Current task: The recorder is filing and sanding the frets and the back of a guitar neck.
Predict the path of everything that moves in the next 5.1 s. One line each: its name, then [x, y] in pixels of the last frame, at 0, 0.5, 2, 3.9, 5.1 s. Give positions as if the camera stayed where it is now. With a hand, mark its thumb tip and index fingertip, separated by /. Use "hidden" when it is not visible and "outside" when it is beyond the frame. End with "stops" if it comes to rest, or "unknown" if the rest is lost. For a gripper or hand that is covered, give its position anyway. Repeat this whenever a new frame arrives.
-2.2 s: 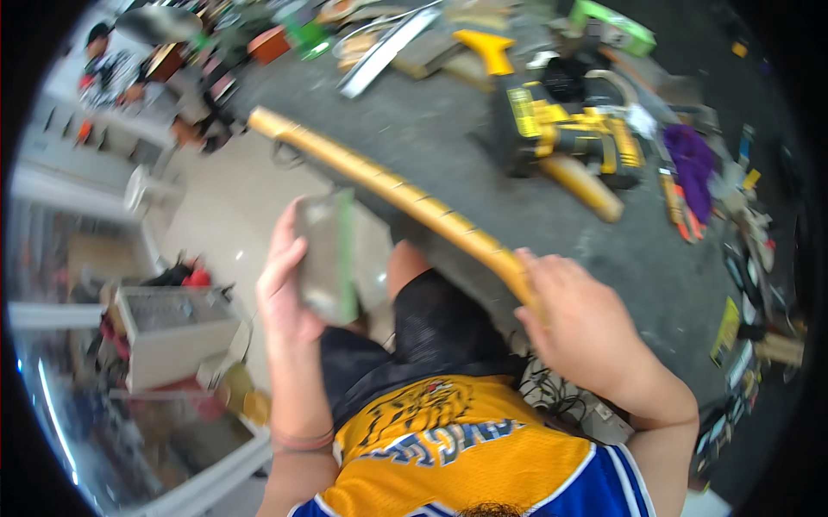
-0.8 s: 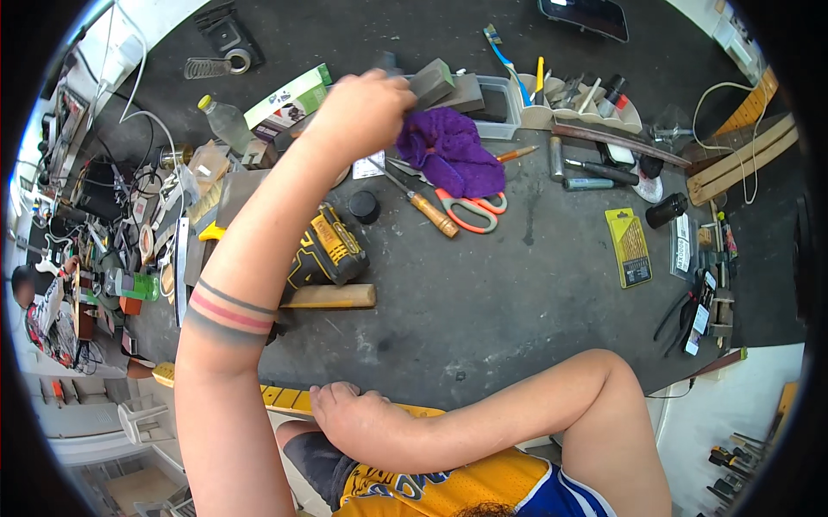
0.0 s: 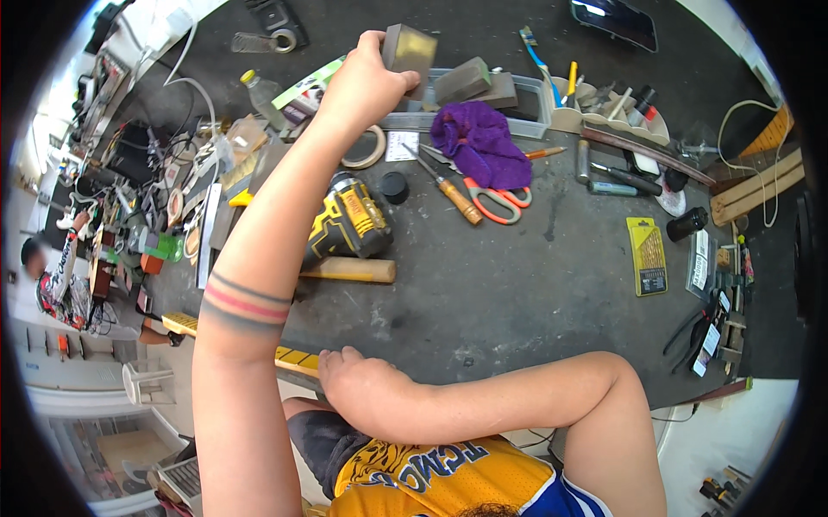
yellow wooden guitar neck: [300, 361] [277, 350] [268, 345] [277, 342] [300, 339]
dark sanding block with yellow stain: [410, 57] [181, 339] [311, 377] [308, 381] [258, 357]
left hand: [405, 73]/[374, 32] [175, 355]/[182, 309] [341, 390]/[297, 357] [334, 391]/[292, 362] [279, 361]/[244, 340]
right hand: [348, 387]/[337, 354] [365, 379]/[345, 342] [376, 390]/[353, 346] [383, 390]/[373, 354] [384, 384]/[366, 351]

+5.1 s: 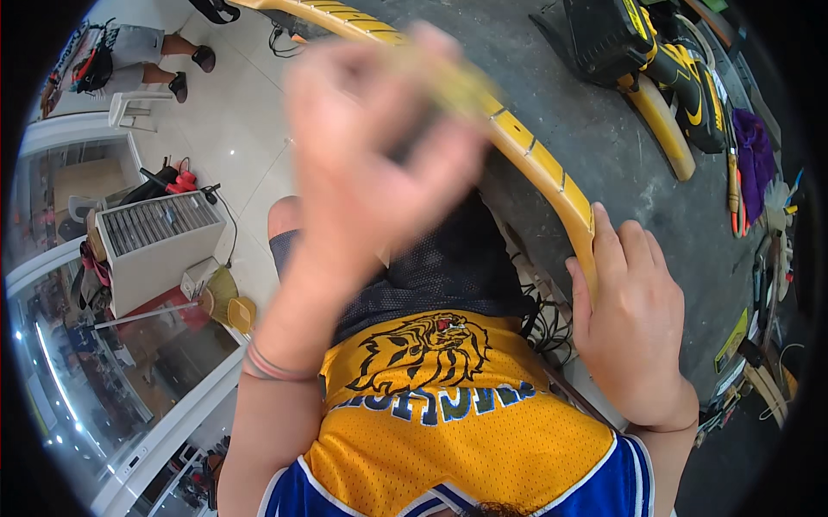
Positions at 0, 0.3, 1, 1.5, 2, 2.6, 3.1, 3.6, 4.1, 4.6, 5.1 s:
yellow wooden guitar neck: [489, 114] [443, 80] [464, 95] [472, 91] [478, 80] [497, 90] [484, 86] [487, 87] [489, 80] [486, 79] [492, 85]
dark sanding block with yellow stain: [433, 88] [543, 199] [379, 41] [248, 15] [519, 142] [396, 47] [261, 11] [338, 30] [327, 18] [312, 20] [306, 21]
left hand: [456, 122]/[449, 43] [542, 244]/[570, 171] [404, 70]/[384, 22] outside [542, 189]/[548, 110] [423, 74]/[416, 18] [327, 32]/outside [375, 56]/outside [357, 45]/outside [308, 20]/outside [325, 19]/outside
right hand: [579, 266]/[599, 213] [583, 265]/[598, 204] [582, 264]/[600, 202] [610, 276]/[623, 215] [623, 256]/[641, 209] [624, 261]/[645, 214] stops

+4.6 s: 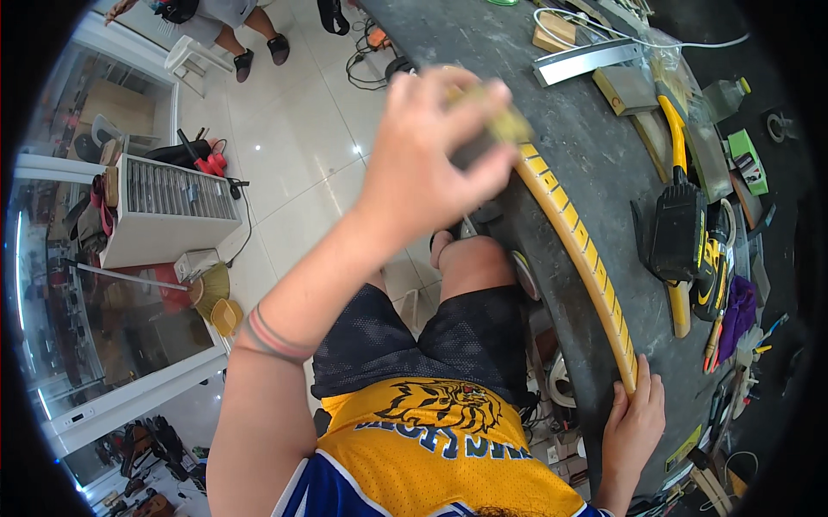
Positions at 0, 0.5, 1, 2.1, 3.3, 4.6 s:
dark sanding block with yellow stain: [485, 124] [481, 122] [435, 77] [488, 150] [462, 93] [475, 123]
left hand: [480, 120]/[478, 64] [498, 132]/[487, 79] [453, 91]/[437, 36] [491, 164]/[507, 116] [483, 95]/[472, 52] [494, 130]/[486, 79]

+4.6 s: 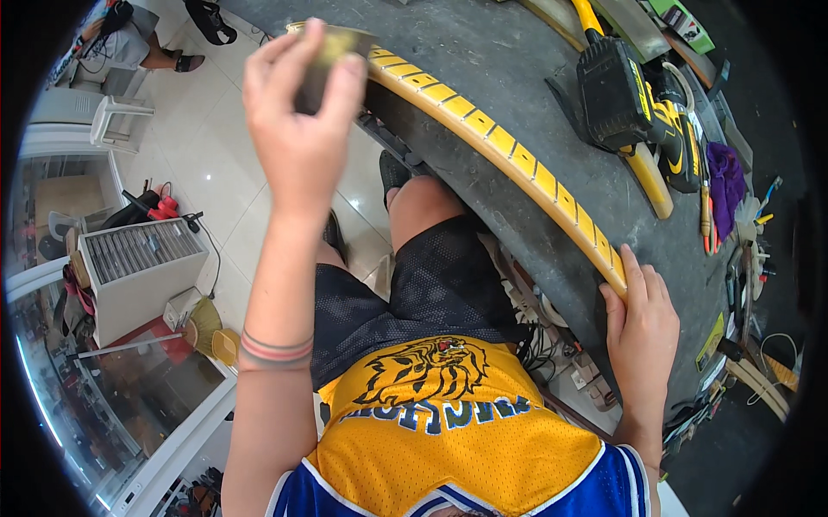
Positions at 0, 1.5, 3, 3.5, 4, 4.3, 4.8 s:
yellow wooden guitar neck: [492, 140] [478, 130] [463, 117] [477, 136] [460, 121] [463, 119] [473, 125]
dark sanding block with yellow stain: [331, 65] [283, 40] [537, 223] [303, 43] [519, 204] [497, 190] [491, 191]
left hand: [354, 63]/[327, 21] [332, 45]/[304, 11] [536, 242]/[551, 185] [328, 28]/[295, 7] [532, 218]/[546, 162] [513, 205]/[524, 144] [500, 206]/[510, 148]
right hand: [609, 290]/[629, 244] [604, 282]/[626, 239] [574, 252]/[596, 208] [599, 309]/[614, 256] [585, 304]/[595, 241] stops

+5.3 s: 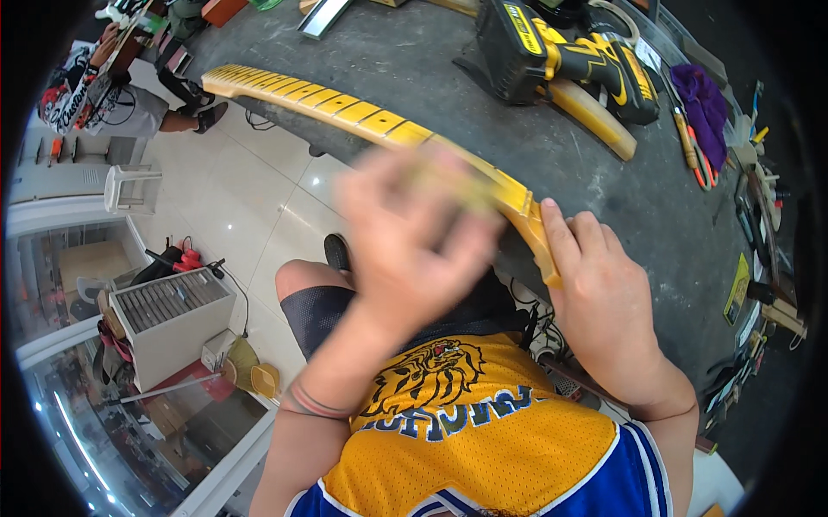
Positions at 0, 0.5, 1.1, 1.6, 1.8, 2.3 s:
yellow wooden guitar neck: [388, 128] [386, 116] [418, 131] [408, 132] [392, 124] [328, 136]
dark sanding block with yellow stain: [453, 194] [460, 177] outside hidden hidden hidden
left hand: [477, 209]/[460, 148] [484, 204]/[473, 152] [482, 9]/outside [419, 161]/[392, 87] [324, 106]/[273, 52] [414, 141]/[411, 138]
right hand: [565, 266]/[553, 200] [567, 262]/[557, 198] [565, 255]/[564, 204] [560, 240]/[569, 223] [561, 242]/[565, 215] [574, 264]/[580, 233]

